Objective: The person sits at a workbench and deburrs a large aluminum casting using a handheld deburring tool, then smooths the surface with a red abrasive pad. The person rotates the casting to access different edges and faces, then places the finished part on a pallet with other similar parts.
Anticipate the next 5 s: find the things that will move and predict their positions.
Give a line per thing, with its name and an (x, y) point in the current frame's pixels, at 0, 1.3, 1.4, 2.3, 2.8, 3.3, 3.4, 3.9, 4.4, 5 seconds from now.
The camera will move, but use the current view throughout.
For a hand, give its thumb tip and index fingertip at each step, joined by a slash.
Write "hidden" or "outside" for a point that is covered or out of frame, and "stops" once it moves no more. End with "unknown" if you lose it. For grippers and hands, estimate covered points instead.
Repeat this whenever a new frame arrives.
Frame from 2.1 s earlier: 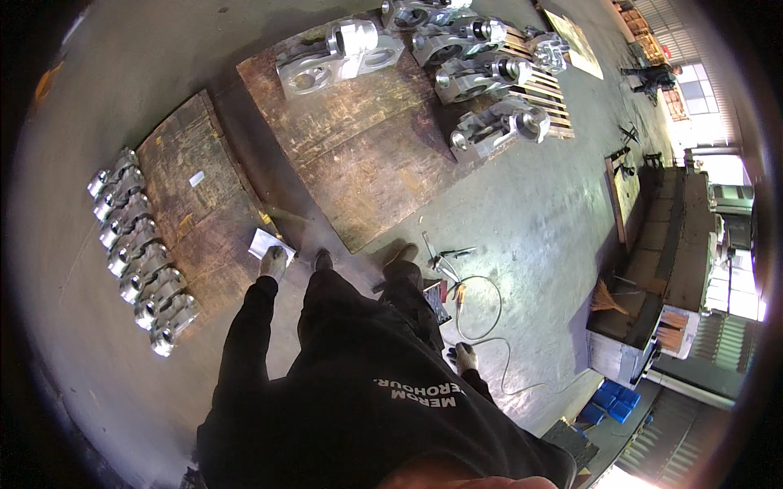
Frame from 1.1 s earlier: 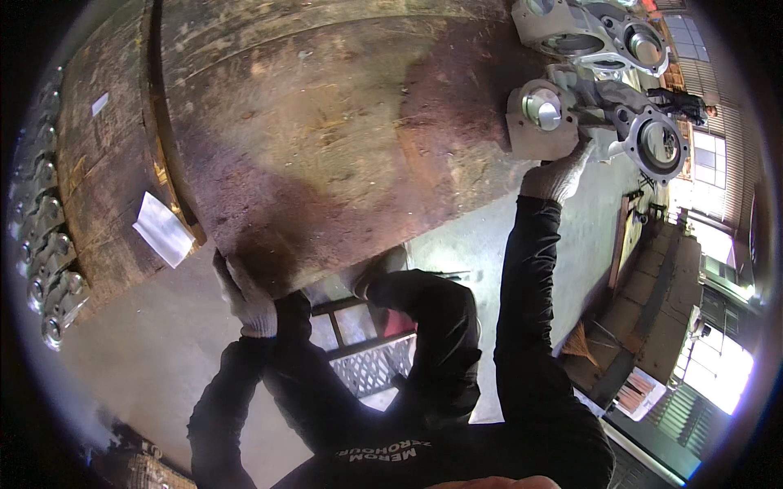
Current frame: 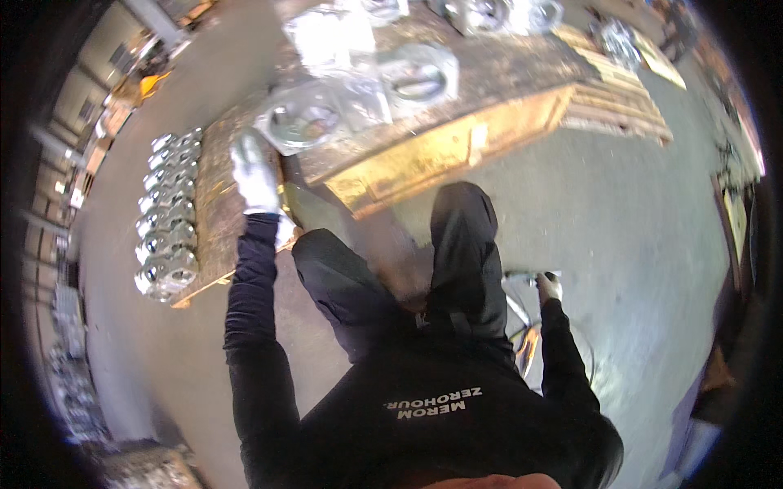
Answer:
ball-peen hammer: hidden (503, 312) (506, 309) (548, 281) (540, 187) (455, 180) (451, 179) (445, 175) (440, 175) (462, 257)
flat steel chisel bar: hidden hidden hidden (525, 276) (496, 125) (408, 117) (406, 114) (401, 112) (399, 112) (406, 123)
right hand: (536, 273)/(540, 273) (499, 314)/(505, 311) (490, 314)/(500, 307) (535, 280)/(534, 284) (506, 195)/(514, 197) (432, 188)/(439, 186) (428, 187)/(438, 188) (425, 184)/(436, 181) (420, 185)/(430, 177) (467, 247)/(467, 233)

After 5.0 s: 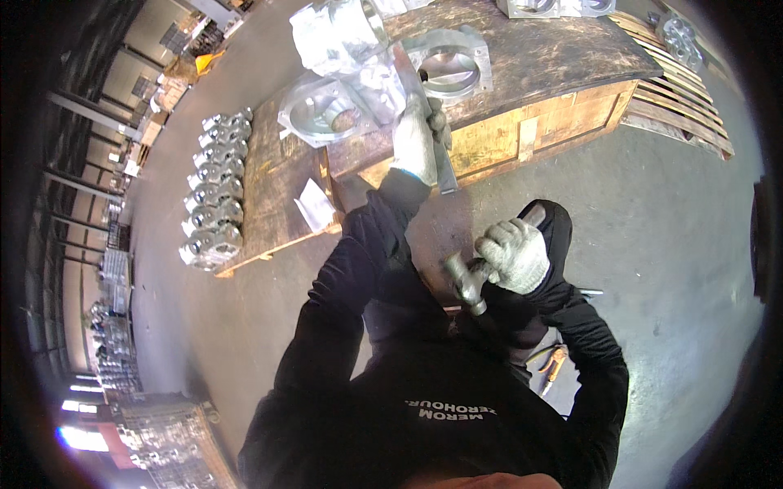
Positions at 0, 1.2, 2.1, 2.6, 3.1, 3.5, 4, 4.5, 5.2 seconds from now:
ball-peen hammer: (480, 274) (481, 255) (489, 283) (484, 268) (499, 262) (561, 258) (552, 234) (560, 221) (563, 120)
flat steel chisel bar: (426, 120) (424, 113) (425, 107) (430, 115) (446, 108) (458, 114) (455, 104) (475, 127) (504, 102)
left hand: (413, 93)/(436, 105) (411, 85)/(431, 97) (413, 74)/(427, 86) (431, 84)/(441, 106) (434, 64)/(441, 71) (434, 64)/(441, 79) (436, 61)/(447, 75) (457, 99)/(483, 109) (472, 98)/(461, 92)
right hand: (486, 264)/(488, 250) (481, 238)/(489, 236) (483, 248)/(482, 247) (482, 250)/(501, 246) (494, 241)/(512, 236) (535, 224)/(545, 226) (522, 206)/(523, 218) (529, 216)/(532, 219) (530, 109)/(526, 110)

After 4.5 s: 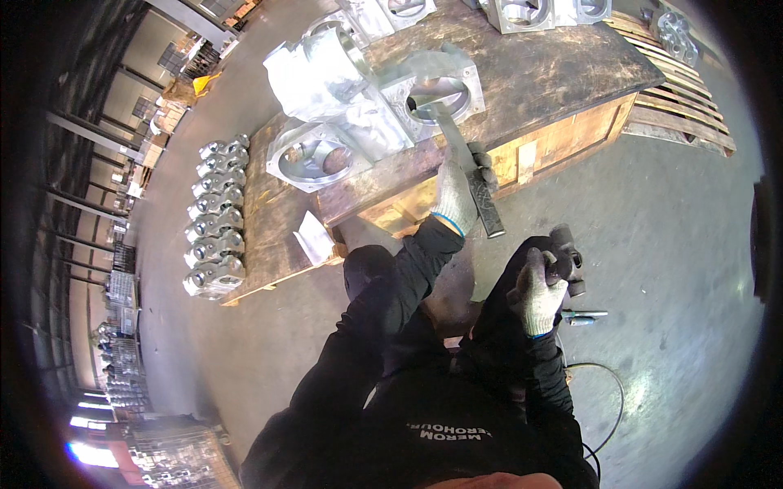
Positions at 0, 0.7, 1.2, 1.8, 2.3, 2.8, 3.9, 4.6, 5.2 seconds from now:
large aluminum casting: (361, 110) (361, 110) (369, 122) (360, 126) stops
ball-peen hammer: (560, 262) (563, 162) (570, 201) (569, 191) (665, 267) (660, 295) (578, 215) (639, 314) (578, 235)
flat steel chisel bar: (469, 169) (498, 143) (480, 160) (487, 159) (490, 152) (503, 160) (485, 153) (482, 148) (478, 147)
left hand: (448, 139)/(477, 148) (463, 139)/(452, 130) (370, 102)/(365, 86) (526, 190)/(530, 174) (535, 169)/(524, 157) (537, 185)/(537, 164) (526, 174)/(520, 161) (529, 167)/(518, 156) (521, 166)/(515, 152)
right hand: (527, 258)/(530, 260) (527, 151)/(522, 151) (526, 186)/(526, 187) (532, 202)/(544, 189) (631, 253)/(664, 231) (637, 279)/(635, 265) (567, 247)/(579, 224) (615, 293)/(596, 292) (562, 251)/(564, 237)

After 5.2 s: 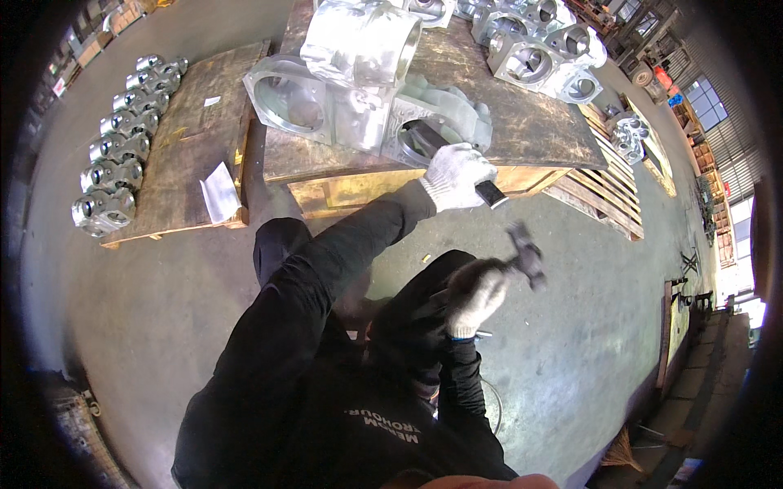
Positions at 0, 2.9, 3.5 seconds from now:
ball-peen hammer: (514, 262) (565, 249) (583, 300)
left hand: (486, 192)/(487, 179) (498, 172)/(486, 160) (497, 185)/(483, 165)
right hand: (499, 270)/(499, 260) (532, 253)/(525, 248) (552, 288)/(543, 278)

